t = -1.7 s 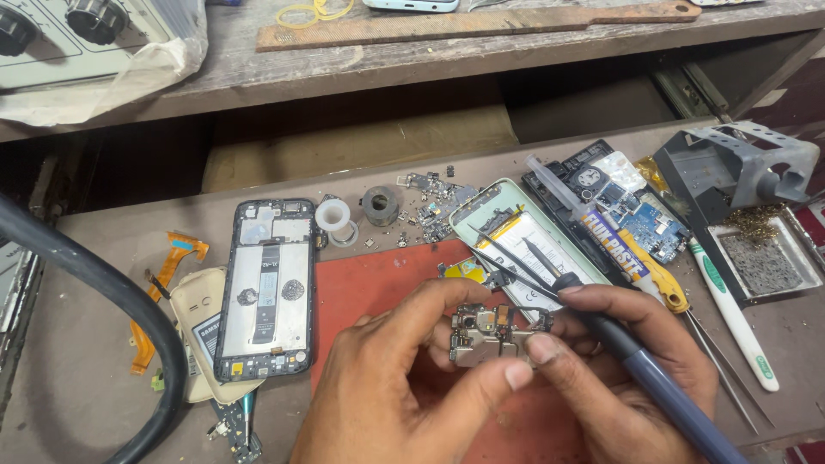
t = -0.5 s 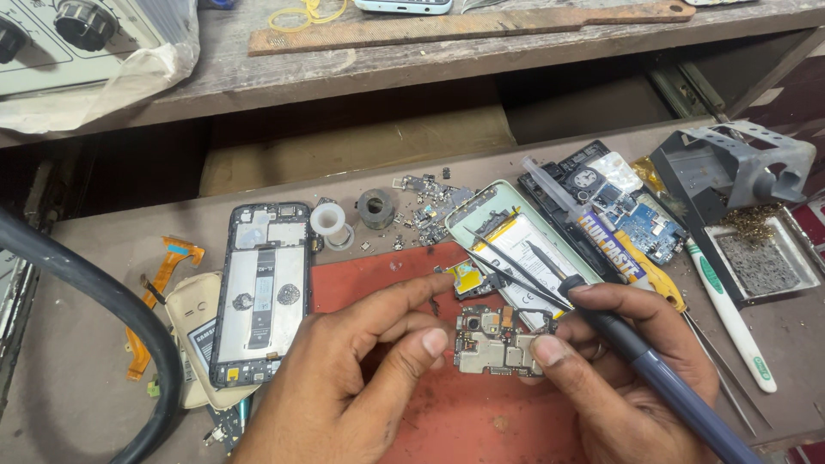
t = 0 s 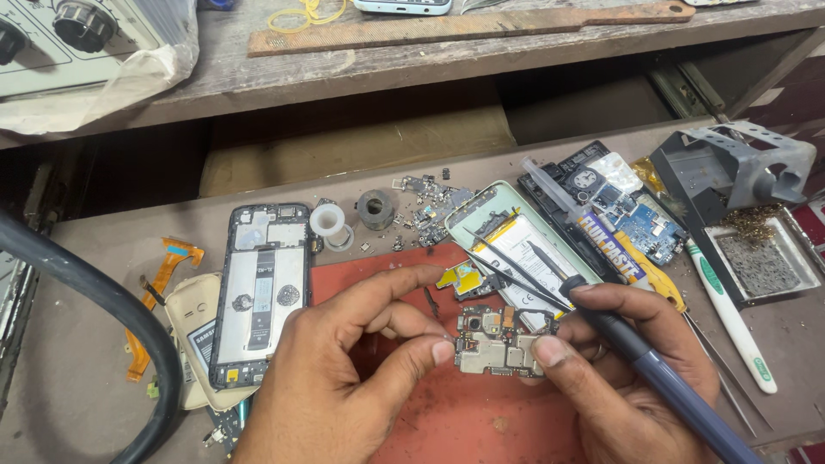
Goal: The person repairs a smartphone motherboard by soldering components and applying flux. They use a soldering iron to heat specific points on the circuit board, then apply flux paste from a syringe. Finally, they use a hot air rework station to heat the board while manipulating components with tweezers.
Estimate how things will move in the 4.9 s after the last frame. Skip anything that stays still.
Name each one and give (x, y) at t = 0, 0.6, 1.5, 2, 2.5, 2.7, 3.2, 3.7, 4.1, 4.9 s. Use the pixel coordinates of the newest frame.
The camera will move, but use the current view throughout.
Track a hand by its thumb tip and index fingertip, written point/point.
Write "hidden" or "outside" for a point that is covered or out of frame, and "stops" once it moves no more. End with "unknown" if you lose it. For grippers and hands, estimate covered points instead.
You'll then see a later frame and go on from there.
small smartphone motherboard: (503, 340) (502, 343) (494, 356) (494, 356) (496, 356) (496, 356) (495, 362) (512, 344) (525, 329) (521, 337)
blue-handled soldering iron: (650, 370) (650, 370) (640, 371) (638, 370) (639, 370) (640, 370) (642, 375) (662, 371) (673, 364) (674, 380)
left hand: (439, 348)/(436, 282) (448, 327)/(453, 256) (495, 285)/(507, 257) (483, 284)/(496, 267) (479, 278)/(489, 265) (476, 280)/(486, 264) (483, 293)/(487, 276) (475, 321)/(492, 298) (483, 377)/(496, 369) (514, 364)/(501, 238)
right hand: (554, 350)/(581, 296) (546, 352)/(578, 298) (545, 366)/(569, 308) (540, 367)/(564, 306) (540, 365)/(568, 306) (540, 365)/(566, 303) (540, 362)/(569, 306) (562, 351)/(598, 297) (577, 340)/(613, 288) (569, 350)/(613, 301)

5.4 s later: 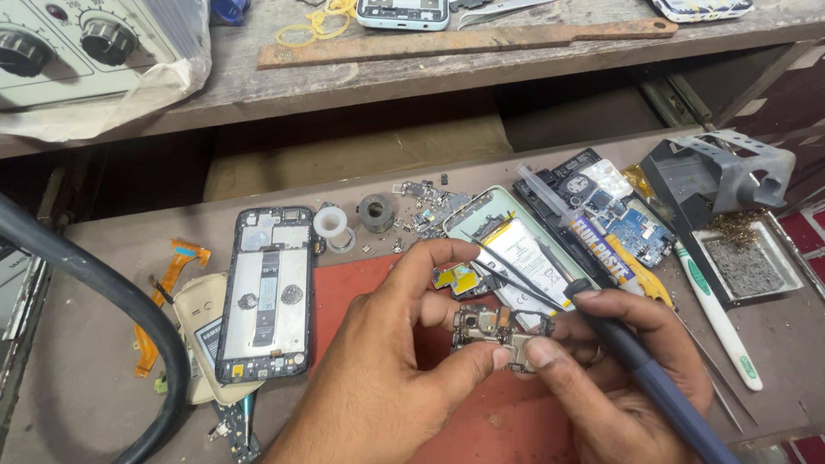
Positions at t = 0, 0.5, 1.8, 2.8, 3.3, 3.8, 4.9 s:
small smartphone motherboard: (500, 334) (491, 347) (503, 328) (482, 325) (474, 310) (482, 317) (481, 313)
blue-handled soldering iron: (648, 374) (643, 373) (639, 401) (631, 339) (633, 347) (635, 344) (641, 346)
left hand: (497, 352)/(476, 259) (487, 359)/(468, 288) (504, 348)/(473, 272) (443, 319)/(458, 280) (485, 318)/(471, 276) (460, 302)/(472, 299) (491, 324)/(457, 252)
right hand: (545, 350)/(586, 302) (539, 354)/(572, 301) (533, 373)/(577, 321) (533, 323)/(539, 276) (536, 322)/(545, 278) (543, 320)/(553, 275) (546, 321)/(556, 275)

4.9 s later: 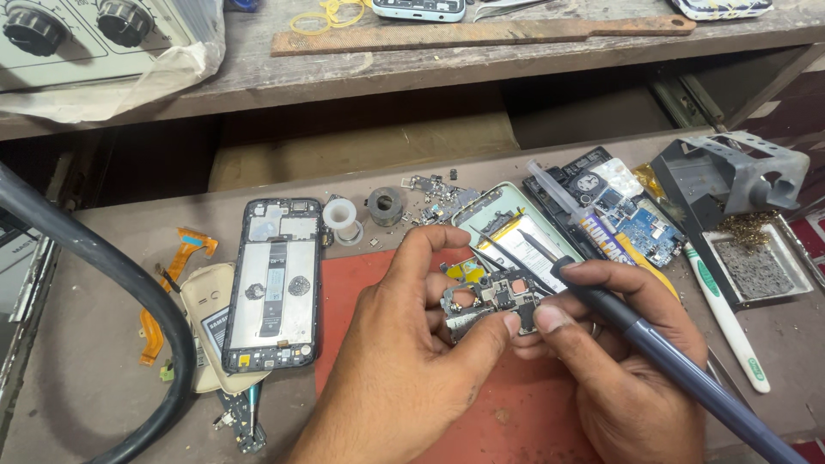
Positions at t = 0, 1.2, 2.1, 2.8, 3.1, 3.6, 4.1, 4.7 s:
left hand: (502, 318)/(470, 246) (486, 325)/(475, 257) (494, 331)/(456, 245) (531, 321)/(436, 229) (496, 320)/(443, 228) (487, 336)/(467, 254) (482, 347)/(471, 255) (496, 352)/(483, 264)

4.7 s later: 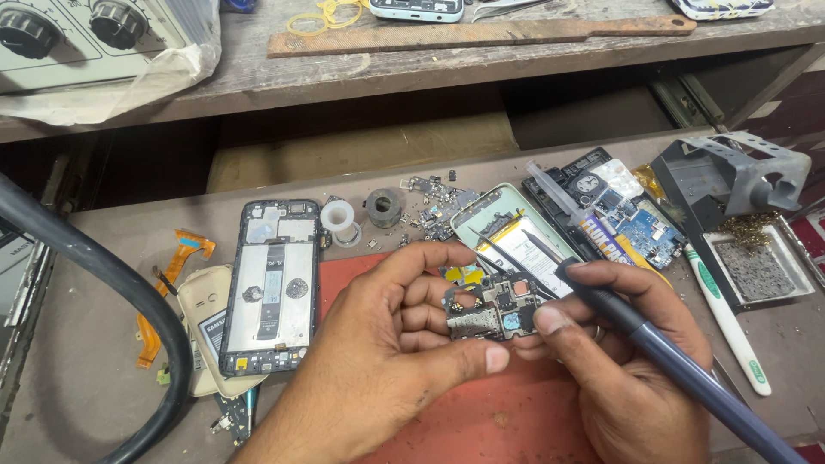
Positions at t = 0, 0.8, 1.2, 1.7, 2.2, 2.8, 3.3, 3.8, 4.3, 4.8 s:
small smartphone motherboard: (492, 308) (491, 314) (489, 310) (488, 307) (488, 308) (486, 313) (455, 315) (444, 335) (445, 324) (446, 324)
blue-handled soldering iron: (654, 344) (652, 347) (648, 345) (647, 343) (645, 344) (644, 346) (682, 338) stops
left hand: (493, 355)/(481, 267) (489, 343)/(480, 272) (480, 343)/(472, 290) (482, 350)/(464, 266) (483, 336)/(476, 272) (475, 356)/(468, 254) (445, 352)/(436, 271) (437, 369)/(425, 311) (435, 351)/(419, 278) (437, 346)/(422, 289)
right hand: (557, 319)/(574, 273) (554, 320)/(570, 273) (555, 317)/(566, 271) (555, 319)/(568, 273) (550, 319)/(564, 272) (547, 319)/(557, 273) (631, 290)/(606, 263) (629, 295)/(605, 269) (627, 296)/(606, 270) (621, 300)/(606, 272)

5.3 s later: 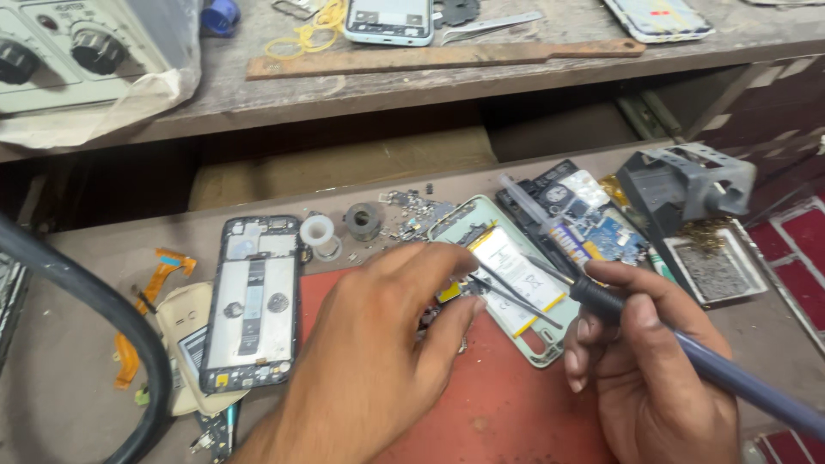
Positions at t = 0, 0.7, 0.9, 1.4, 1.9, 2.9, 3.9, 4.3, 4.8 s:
blue-handled soldering iron: (683, 351) outside outside (823, 298) outside outside (753, 212) stops
flux paste syringe: (562, 236) (562, 236) (562, 236) (562, 236) (562, 236) (562, 236) (562, 236) (547, 236) (658, 205)
left hand: (466, 306)/(462, 269) (723, 168)/(737, 142) (708, 167)/(719, 155) (698, 175)/(713, 164) (700, 172)/(712, 164) (697, 173)/(701, 166) (627, 188)/(629, 178) (488, 229)/(497, 214) (390, 292)/(419, 272)
right hand: (651, 309)/(601, 273) outside outside (750, 242)/(762, 226) (768, 240)/(764, 226) (742, 208)/(759, 187) (610, 273)/(626, 254) (546, 257)/(555, 195) (639, 219)/(665, 156)

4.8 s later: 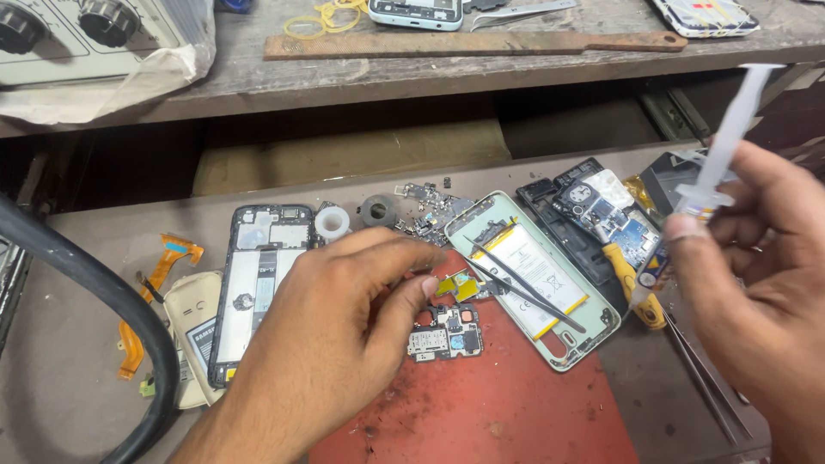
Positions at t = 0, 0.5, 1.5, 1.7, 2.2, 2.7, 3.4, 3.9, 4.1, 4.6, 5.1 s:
flux paste syringe: (696, 206) (625, 245) (593, 287) (589, 293) (581, 300) stops
left hand: (418, 284)/(447, 264) (501, 329)/(510, 287) (440, 358)/(439, 313) (437, 360)/(431, 316) stops
right hand: (680, 221)/(713, 156) (621, 260)/(771, 144) (561, 310)/(721, 216) (560, 313)/(717, 229) (550, 315)/(708, 235) (549, 320)/(698, 236) (549, 326)/(708, 248) (543, 323)/(699, 241) stops

